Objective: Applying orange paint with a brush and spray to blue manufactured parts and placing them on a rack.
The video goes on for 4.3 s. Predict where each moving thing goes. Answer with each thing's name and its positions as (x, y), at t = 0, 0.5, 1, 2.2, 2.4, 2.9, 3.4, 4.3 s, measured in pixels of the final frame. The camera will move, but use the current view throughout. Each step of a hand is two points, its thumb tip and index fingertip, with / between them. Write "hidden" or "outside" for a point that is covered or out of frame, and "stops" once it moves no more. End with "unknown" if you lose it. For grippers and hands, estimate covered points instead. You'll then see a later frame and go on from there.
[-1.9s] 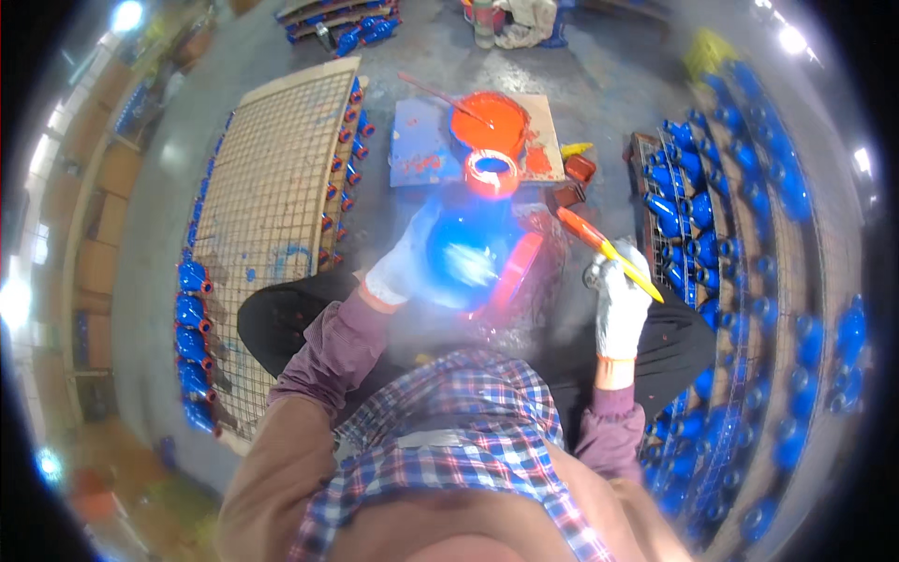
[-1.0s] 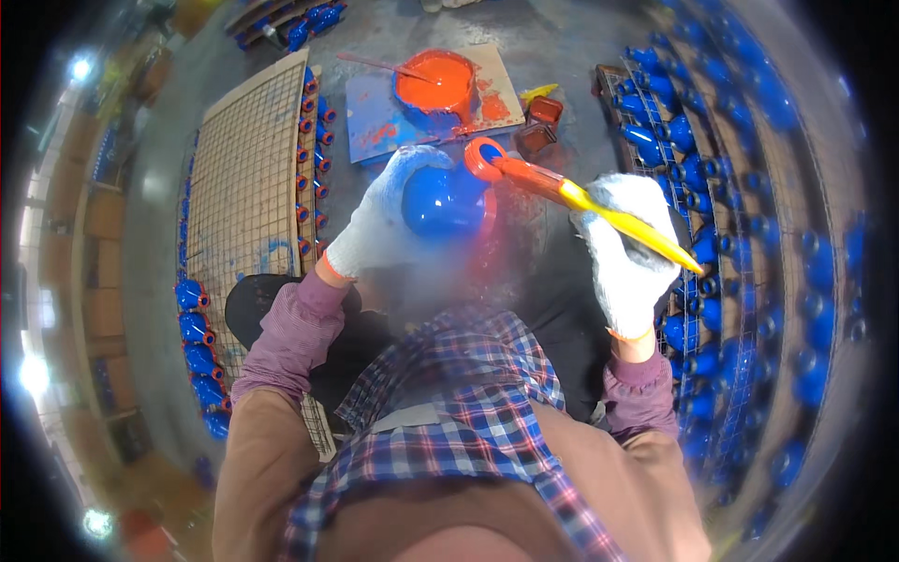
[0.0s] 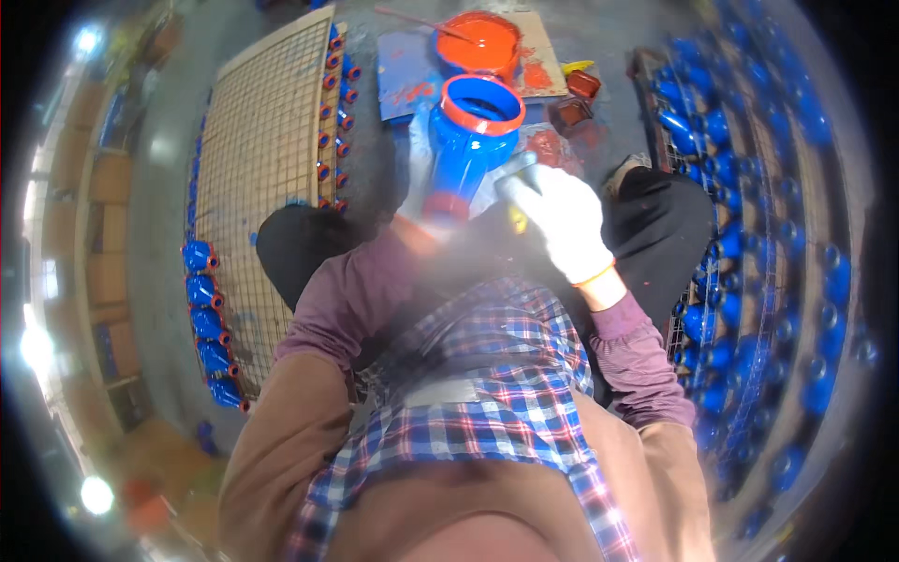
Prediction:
blue valve housing: (472, 138) (458, 151) (495, 183) (491, 196) (481, 186) (465, 166) (463, 157) (495, 197)
yellow-handled paintbrush: (517, 216) (473, 204) hidden hidden hidden hidden (507, 214) (653, 150)
spray can: hidden (654, 317) (666, 292) (677, 271) (724, 271) hidden hidden hidden
left hand: (428, 111)/(497, 112) (407, 119)/(464, 119) (476, 211)/(477, 143) (481, 249)/(507, 151) (471, 243)/(489, 140) (424, 141)/(459, 125) (405, 122)/(477, 117) (474, 249)/(505, 151)
right hand: (528, 207)/(511, 186) (671, 315)/(689, 311) (652, 281)/(683, 279) (662, 287)/(694, 185) (718, 272)/(765, 225) (636, 312)/(654, 297) (532, 225)/(528, 197) (670, 172)/(682, 147)

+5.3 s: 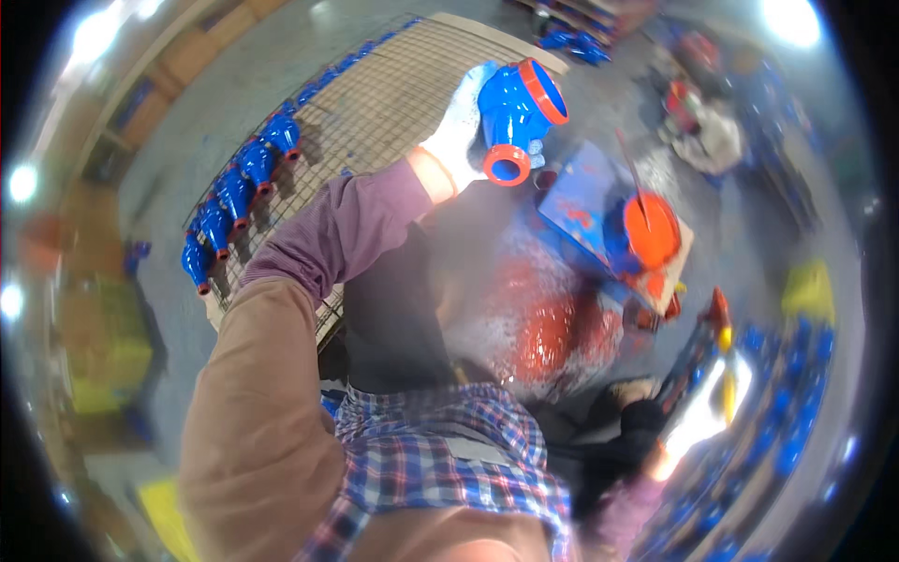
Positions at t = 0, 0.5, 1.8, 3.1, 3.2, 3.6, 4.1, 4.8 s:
blue valve housing: (517, 112) (344, 118) hidden (319, 114) stops
blue valve housing: hidden hidden (766, 550) (689, 377) (683, 344) (609, 256) (585, 255) (585, 280)
yellow-handled paintbrush: (725, 348) (648, 277) (773, 472) (822, 420) (805, 368) (688, 339) (658, 365) (648, 388)
left hand: (488, 65)/(532, 89) (346, 99)/(337, 108) (421, 161)/(409, 143) (733, 347)/(736, 380) (705, 300)/(723, 352) (584, 205)/(643, 256) (558, 210)/(604, 244) (574, 239)/(597, 250)
right hand: (717, 365)/(728, 359) (636, 285)/(647, 266) (747, 477)/(756, 464) (799, 402)/(815, 385) (788, 347)/(794, 349) (699, 350)/(690, 337) (663, 379)/(658, 363) (677, 421)/(661, 385)

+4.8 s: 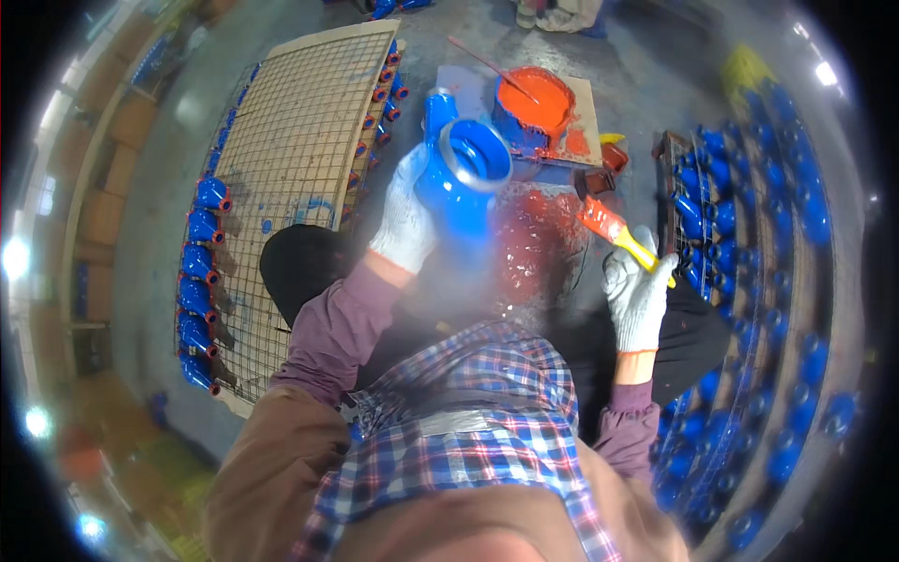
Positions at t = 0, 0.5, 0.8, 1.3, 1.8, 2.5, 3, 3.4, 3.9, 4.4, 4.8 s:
blue valve housing: (461, 171) (473, 219) (456, 215) (484, 208) (507, 218) (493, 268) (489, 244) (511, 195) (493, 209) (465, 197) (485, 204)
yellow-handled paintbrush: (625, 240) (633, 170) (583, 114) (617, 176) (606, 178) (616, 237) (613, 226) (660, 222) (603, 113) (575, 99) (603, 127)
left hand: (423, 144)/(465, 141) (437, 189)/(460, 192) (430, 189)/(456, 192) (471, 235)/(477, 173) (483, 215)/(527, 186) (484, 229)/(497, 235) (502, 247)/(539, 256) (489, 195)/(513, 187) (456, 159)/(497, 179) (463, 167)/(475, 167) (494, 220)/(496, 148)
right hand: (678, 255)/(638, 231) (637, 170)/(635, 163) (580, 108)/(589, 108) (629, 162)/(617, 168) (602, 172)/(601, 170) (618, 251)/(624, 236) (613, 238)/(616, 223) (669, 233)/(673, 219) (600, 111)/(608, 112) (564, 97)/(579, 102) (606, 119)/(605, 127)

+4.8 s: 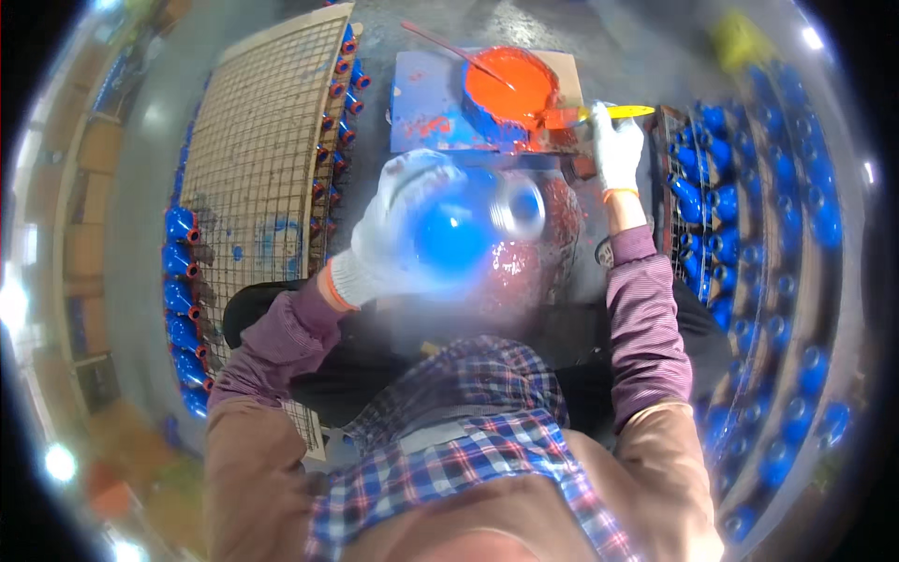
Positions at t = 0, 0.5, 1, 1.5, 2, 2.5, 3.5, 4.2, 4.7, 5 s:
blue valve housing: (457, 229) (530, 268) (548, 286) (538, 273) (507, 265) (518, 276) (479, 272) (273, 160) (184, 144) (183, 158)
yellow-handled paintbrush: (593, 114) (587, 178) (646, 258) (592, 291) (674, 208) (607, 168) (610, 215) (637, 219) (584, 133) (578, 113)
left hand: (467, 256)/(459, 181) (481, 301)/(518, 328) (526, 291)/(544, 241) (488, 197)/(513, 197) (499, 227)/(499, 187) (486, 271)/(516, 210) (435, 219)/(512, 202) (382, 199)/(353, 80) (214, 110)/(251, 89) (204, 141)/(222, 129)
right hand: (597, 106)/(594, 113) (601, 156)/(588, 164) (638, 258)/(646, 240) (591, 323)/(600, 305) (676, 220)/(677, 201) (602, 171)/(608, 166) (615, 232)/(617, 209) (641, 230)/(653, 213) (585, 137)/(595, 122) (552, 106)/(559, 96)

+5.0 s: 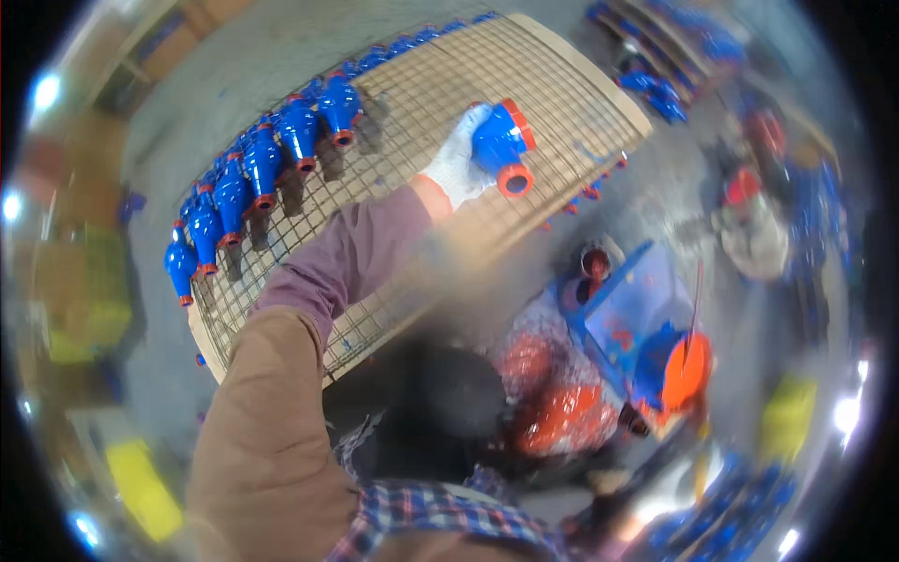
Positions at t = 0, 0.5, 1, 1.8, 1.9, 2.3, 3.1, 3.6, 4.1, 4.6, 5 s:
blue valve housing: (501, 142) (388, 76) hidden hidden hidden hidden (392, 99) stops
blue valve housing: hidden hidden hidden hidden hidden hidden outside outside outside (570, 550) outside
yellow-handled paintbrush: (700, 464) (706, 469) (713, 475) hidden hidden hidden (639, 530) (657, 503) (640, 550) (629, 539) (632, 509)
left hand: (481, 104)/(503, 114) (403, 79)/(384, 71) (456, 113)/(451, 102) (468, 190)/(455, 156) (513, 195)/(508, 152) (679, 525)/(695, 506) (549, 523)/(590, 479) (545, 503)/(600, 508) (538, 502)/(597, 485) (542, 477)/(551, 466) (580, 515)/(594, 531)
right hand: (696, 445)/(704, 442) (686, 408)/(688, 398) (687, 483)/(712, 465) unknown

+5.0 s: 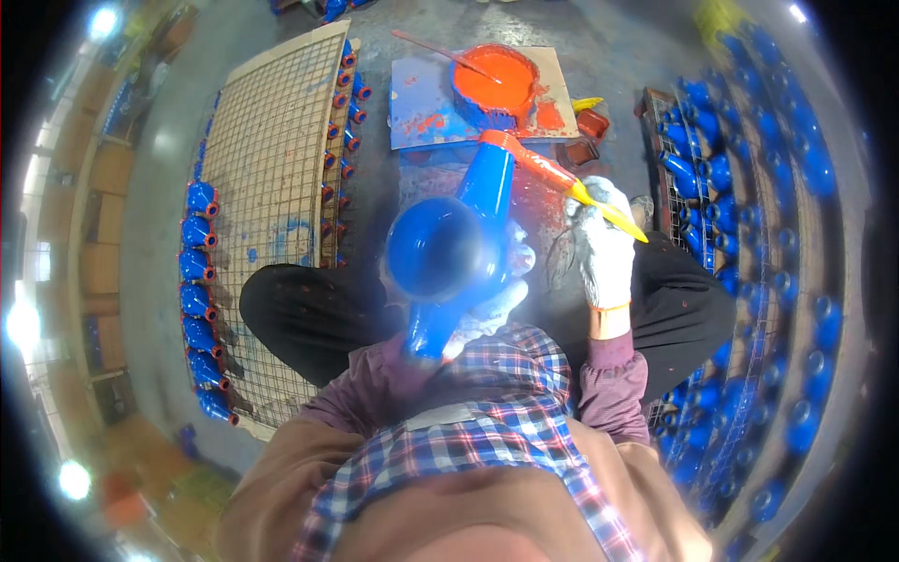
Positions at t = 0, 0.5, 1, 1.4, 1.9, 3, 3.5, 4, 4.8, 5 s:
blue valve housing: (457, 246) (494, 256) (493, 248) (504, 255) (505, 246) (443, 201) (400, 184) (449, 176) (536, 235) (521, 204)
yellow-handled paintbrush: (579, 192) (650, 221) (648, 248) (590, 173) (591, 256) (640, 173) (533, 87) (586, 120) (625, 216) (605, 245)
left hand: (458, 238)/(513, 237) (450, 314)/(470, 207) (467, 291)/(473, 204) (453, 247)/(495, 208) (479, 276)/(484, 207) (396, 151)/(463, 160) (369, 183)/(414, 180) (459, 233)/(468, 178) (492, 263)/(513, 210) (513, 242)/(479, 177)
right hand: (586, 213)/(590, 192) (655, 239)/(664, 215) (653, 259)/(662, 233) (594, 155)/(597, 160) (579, 261)/(582, 242) (654, 173)/(652, 159) (526, 82)/(540, 83) (601, 107)/(587, 118) (614, 216)/(621, 195) (598, 255)/(605, 234)

